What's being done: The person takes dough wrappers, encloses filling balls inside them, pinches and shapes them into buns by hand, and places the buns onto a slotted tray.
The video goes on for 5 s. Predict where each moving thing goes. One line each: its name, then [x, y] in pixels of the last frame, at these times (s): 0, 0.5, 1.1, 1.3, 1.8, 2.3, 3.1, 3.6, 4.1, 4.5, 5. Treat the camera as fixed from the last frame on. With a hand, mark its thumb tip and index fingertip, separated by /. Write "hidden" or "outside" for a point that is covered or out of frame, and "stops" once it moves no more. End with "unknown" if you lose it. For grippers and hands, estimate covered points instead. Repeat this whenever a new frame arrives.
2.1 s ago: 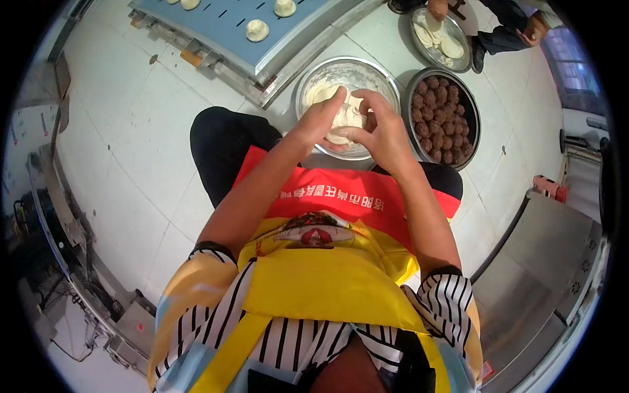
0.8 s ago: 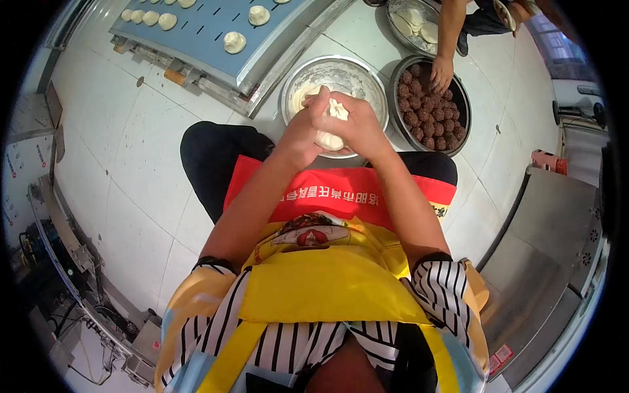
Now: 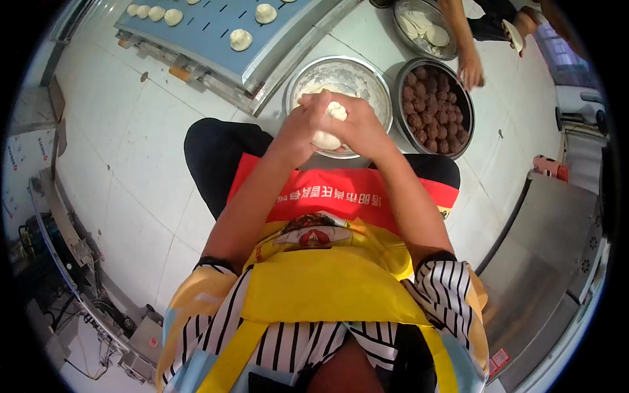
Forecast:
white filled dough bun: [330, 126] [331, 116] [328, 112] [327, 113] [325, 119] [323, 115] [308, 110] [315, 94] [322, 88] [329, 98] [339, 97]
left hand: [319, 95]/[333, 100] [305, 91]/[330, 90] [311, 86]/[330, 89] [306, 84]/[327, 86] [315, 92]/[334, 99] [303, 90]/[328, 93] [291, 81]/[327, 94] [305, 87]/[319, 71] [330, 100]/[329, 79] [295, 76]/[338, 89] [307, 66]/[346, 80]
right hand: [314, 121]/[313, 111] [308, 108]/[311, 98] [310, 102]/[312, 95] [308, 102]/[314, 88] [308, 108]/[305, 97] [303, 108]/[302, 97] [316, 104]/[328, 100] [334, 79]/[342, 75] [355, 65]/[350, 71] [325, 123]/[325, 87] [316, 115]/[333, 83]

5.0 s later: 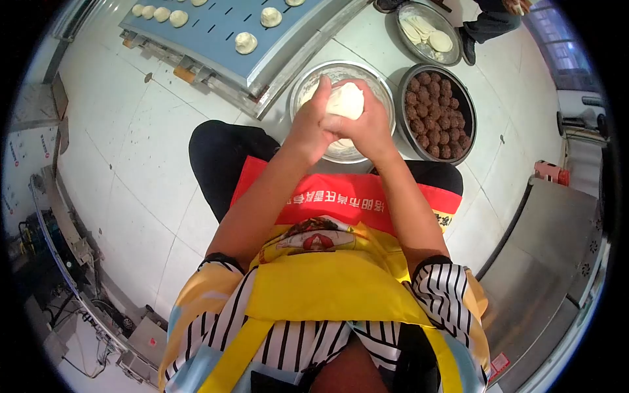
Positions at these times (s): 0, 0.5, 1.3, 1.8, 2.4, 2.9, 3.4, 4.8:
white filled dough bun: [345, 103] [344, 102] [333, 112] [328, 112] [326, 119] [332, 139] [307, 110] outside
left hand: [314, 72]/[351, 86] [319, 68]/[355, 95] [310, 71]/[349, 90] [299, 77]/[336, 86] [296, 81]/[338, 91] [298, 96]/[338, 98] [282, 69]/[321, 80] [249, 25]/[259, 30]
right hand: [322, 120]/[339, 89] [323, 114]/[334, 83] [319, 120]/[326, 86] [313, 126]/[321, 91] [309, 133]/[313, 83] [308, 146]/[312, 99] [318, 130]/[306, 89] outside

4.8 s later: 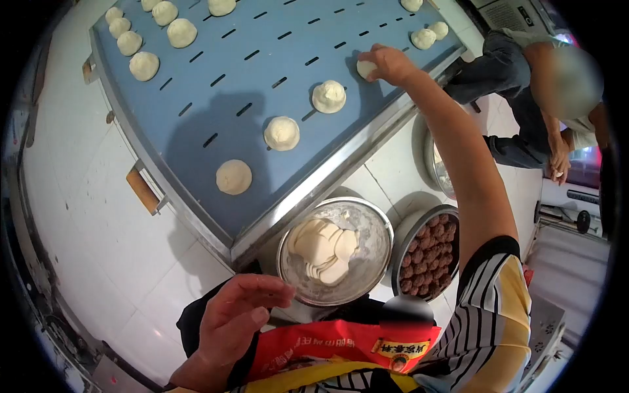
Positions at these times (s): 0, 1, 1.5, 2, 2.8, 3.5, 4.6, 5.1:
white filled dough bun: [368, 69] hidden hidden hidden [378, 77] [378, 77] hidden hidden
white dough wrapper: hidden hidden hidden [310, 246] [391, 341] [381, 302] [351, 378] [347, 381]
brown filling ball: hidden hidden hidden hidden hidden [428, 253] [353, 377] [350, 380]

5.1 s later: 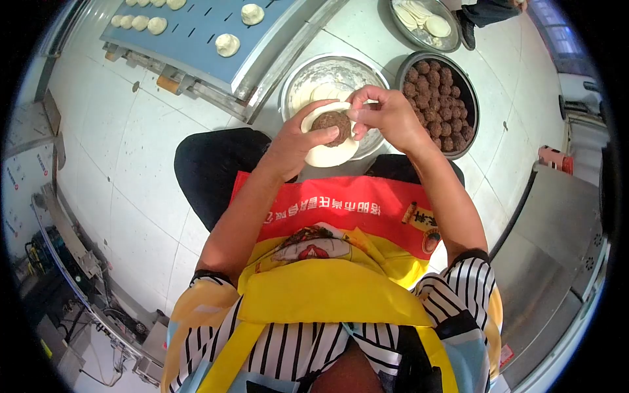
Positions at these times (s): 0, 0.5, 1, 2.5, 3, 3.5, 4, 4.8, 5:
white dough wrapper: [330, 135] [329, 138] [330, 144] [326, 129] [334, 131] [331, 124] [331, 129] [340, 124] [331, 129]
brown filling ball: [331, 128] [330, 130] [333, 138] [325, 131] [333, 132] [330, 121] [331, 127] [341, 116] [327, 122]
left hand: [337, 131]/[339, 105] [332, 131]/[330, 110] [332, 136]/[333, 113] [327, 123]/[328, 110] [337, 123]/[340, 112] [331, 117]/[331, 103] [334, 123]/[336, 111] [321, 111]/[330, 96] [303, 106]/[332, 102]
right hand: [352, 115]/[355, 112] [345, 123]/[348, 119] [340, 129]/[343, 124] [337, 133]/[341, 129] [342, 135]/[345, 131] [345, 132]/[353, 118] [341, 136]/[345, 129] [352, 119]/[353, 120] [340, 127]/[341, 124]

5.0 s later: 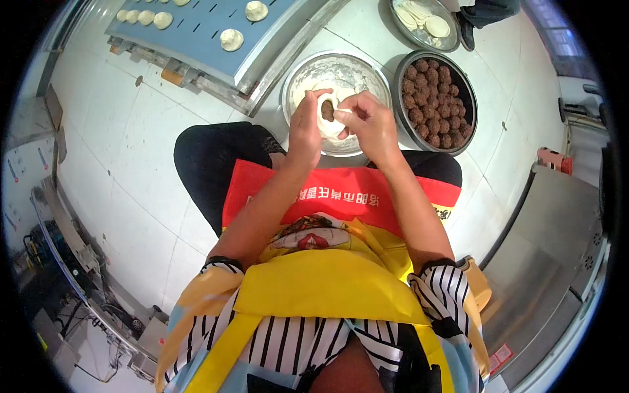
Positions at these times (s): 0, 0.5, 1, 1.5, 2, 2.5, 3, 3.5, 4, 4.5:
white dough wrapper: [330, 116] [330, 125] [331, 121] [320, 141] [329, 128] [334, 130] [338, 128] [328, 131] [319, 142] [323, 127]
left hand: [304, 94]/[332, 91] [311, 83]/[344, 106] [301, 92]/[339, 92] [319, 88]/[339, 119] [319, 93]/[339, 103] [328, 91]/[341, 104] [318, 85]/[344, 97] [311, 85]/[339, 96] [302, 94]/[333, 107] [306, 95]/[329, 99]
right hand: [339, 114]/[341, 111] [338, 121]/[338, 119] [338, 113]/[341, 110] [327, 141]/[330, 130] [337, 117]/[338, 99] [320, 122]/[330, 102] [322, 124]/[326, 102] [309, 123]/[311, 104] [300, 130]/[299, 115] [300, 124]/[302, 100]

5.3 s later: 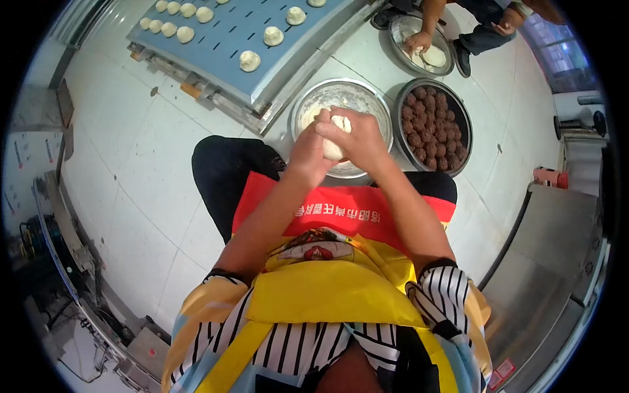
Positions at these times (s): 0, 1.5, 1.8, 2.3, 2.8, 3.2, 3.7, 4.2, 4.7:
white dough wrapper: [335, 138] [324, 131] [321, 127] [317, 126] [323, 118] [324, 122] [341, 114] [344, 110] [335, 118]
left hand: [317, 109]/[337, 113] [306, 105]/[322, 110] [289, 103]/[313, 107] [288, 100]/[322, 103] [320, 132]/[338, 125] [298, 104]/[332, 107] [306, 88]/[343, 98] [309, 81]/[349, 92] [306, 83]/[349, 101]
right hand: [319, 127]/[323, 118] [314, 131]/[329, 104] [323, 126]/[334, 118] [333, 127]/[335, 112] [339, 105]/[346, 118] [346, 113]/[343, 94] [317, 138]/[335, 96] [317, 124]/[338, 89] [316, 131]/[328, 98]

